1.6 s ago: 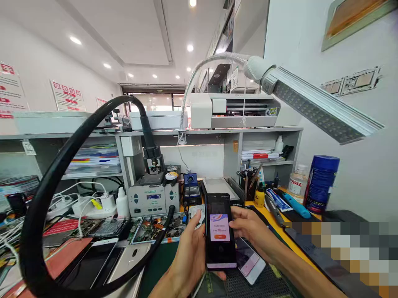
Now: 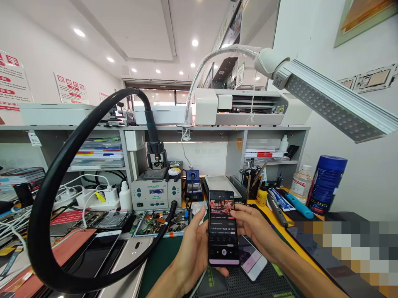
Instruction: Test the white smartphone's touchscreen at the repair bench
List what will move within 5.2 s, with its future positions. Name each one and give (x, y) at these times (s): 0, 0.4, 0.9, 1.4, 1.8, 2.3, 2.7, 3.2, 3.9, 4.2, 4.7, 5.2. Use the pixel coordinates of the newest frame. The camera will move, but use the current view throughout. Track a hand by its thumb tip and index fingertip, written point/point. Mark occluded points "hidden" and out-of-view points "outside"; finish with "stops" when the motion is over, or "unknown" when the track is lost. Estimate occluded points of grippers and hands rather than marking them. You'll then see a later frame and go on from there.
black smartphone: (223, 228) (220, 225) (215, 221) (216, 220) (216, 220) (217, 219) (216, 219) (216, 220) stops
left hand: (206, 206)/(230, 214) (203, 204)/(228, 212) (197, 203)/(223, 210) (199, 204)/(221, 208) (198, 203)/(221, 208) (211, 240)/(220, 212) (214, 248)/(222, 216) (213, 250)/(223, 217) (214, 249)/(223, 218) (213, 250)/(223, 219) (214, 248)/(224, 218) (208, 238)/(222, 215)
right hand: (228, 210)/(219, 208) (231, 221)/(217, 209) (225, 249)/(211, 211) (209, 238)/(211, 212) (224, 252)/(213, 210) (232, 250)/(214, 208) (235, 250)/(215, 208) (236, 250)/(216, 209) (232, 247)/(214, 207) (230, 245)/(214, 206) (231, 247)/(213, 208) (221, 227)/(214, 211)

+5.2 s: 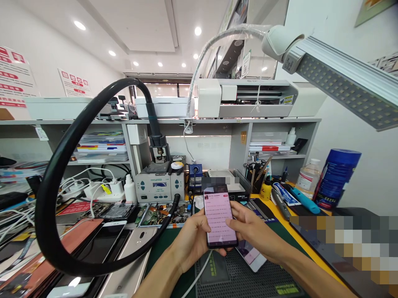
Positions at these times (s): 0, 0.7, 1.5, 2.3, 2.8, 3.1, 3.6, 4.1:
left hand: (211, 230)/(225, 209) (208, 222)/(225, 211) (216, 246)/(224, 210) (212, 235)/(223, 209) (211, 232)/(223, 209) (207, 222)/(221, 208) (206, 214)/(220, 204) (208, 213)/(224, 206)
right hand: (224, 220)/(216, 204) (229, 238)/(217, 204) (230, 245)/(216, 201) (234, 240)/(217, 200) (233, 239)/(217, 200) (230, 240)/(218, 198) (222, 235)/(217, 197) (224, 211)/(217, 199)

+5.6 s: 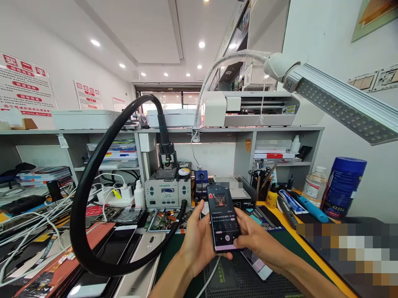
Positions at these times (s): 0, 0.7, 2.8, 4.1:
black smartphone: (223, 218) (221, 216) (136, 222) (136, 234)
right hand: (237, 247)/(219, 207) (231, 244)/(224, 202) (127, 208)/(131, 205) (251, 247)/(248, 233)

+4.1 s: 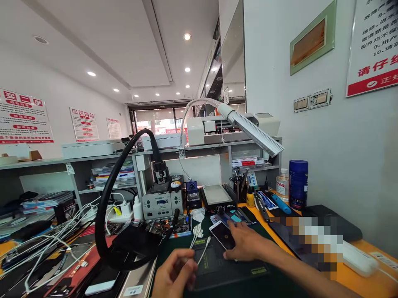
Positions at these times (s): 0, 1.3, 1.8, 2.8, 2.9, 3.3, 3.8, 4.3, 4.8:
white smartphone: (223, 234) (204, 212) (206, 215) (205, 219) stops
left hand: (201, 251)/(200, 251) (203, 218)/(219, 218) (204, 212)/(220, 217) (204, 211)/(220, 219) (204, 210)/(220, 218) (205, 212)/(221, 220) (201, 210)/(221, 218) stops
right hand: (227, 237)/(227, 227) (212, 217)/(205, 214) (217, 212)/(208, 222) (215, 217)/(211, 215) (216, 218)/(212, 215) (215, 216)/(209, 216) (216, 214)/(208, 224) (217, 210)/(208, 219) (216, 214)/(209, 223)

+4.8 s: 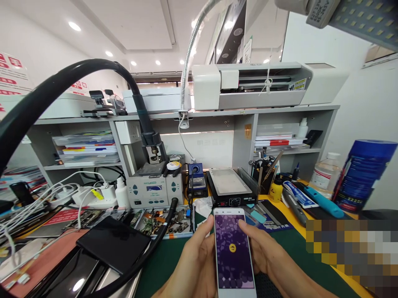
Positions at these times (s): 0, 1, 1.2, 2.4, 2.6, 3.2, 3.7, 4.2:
white smartphone: (234, 252) (233, 251) (233, 251) (231, 249) (230, 247) (227, 244) (223, 238) (221, 240)
left hand: (214, 214)/(247, 230) (213, 213)/(246, 227) (213, 215)/(246, 227) (211, 212)/(243, 224) (209, 212)/(244, 223) (206, 210)/(242, 223) (201, 207)/(235, 221) (202, 208)/(237, 226)
right hand: (238, 221)/(223, 230) (240, 216)/(223, 223) (243, 214)/(221, 220) (242, 215)/(220, 226) (240, 217)/(220, 229) (237, 218)/(223, 232) (241, 264)/(217, 218) (232, 272)/(216, 217)

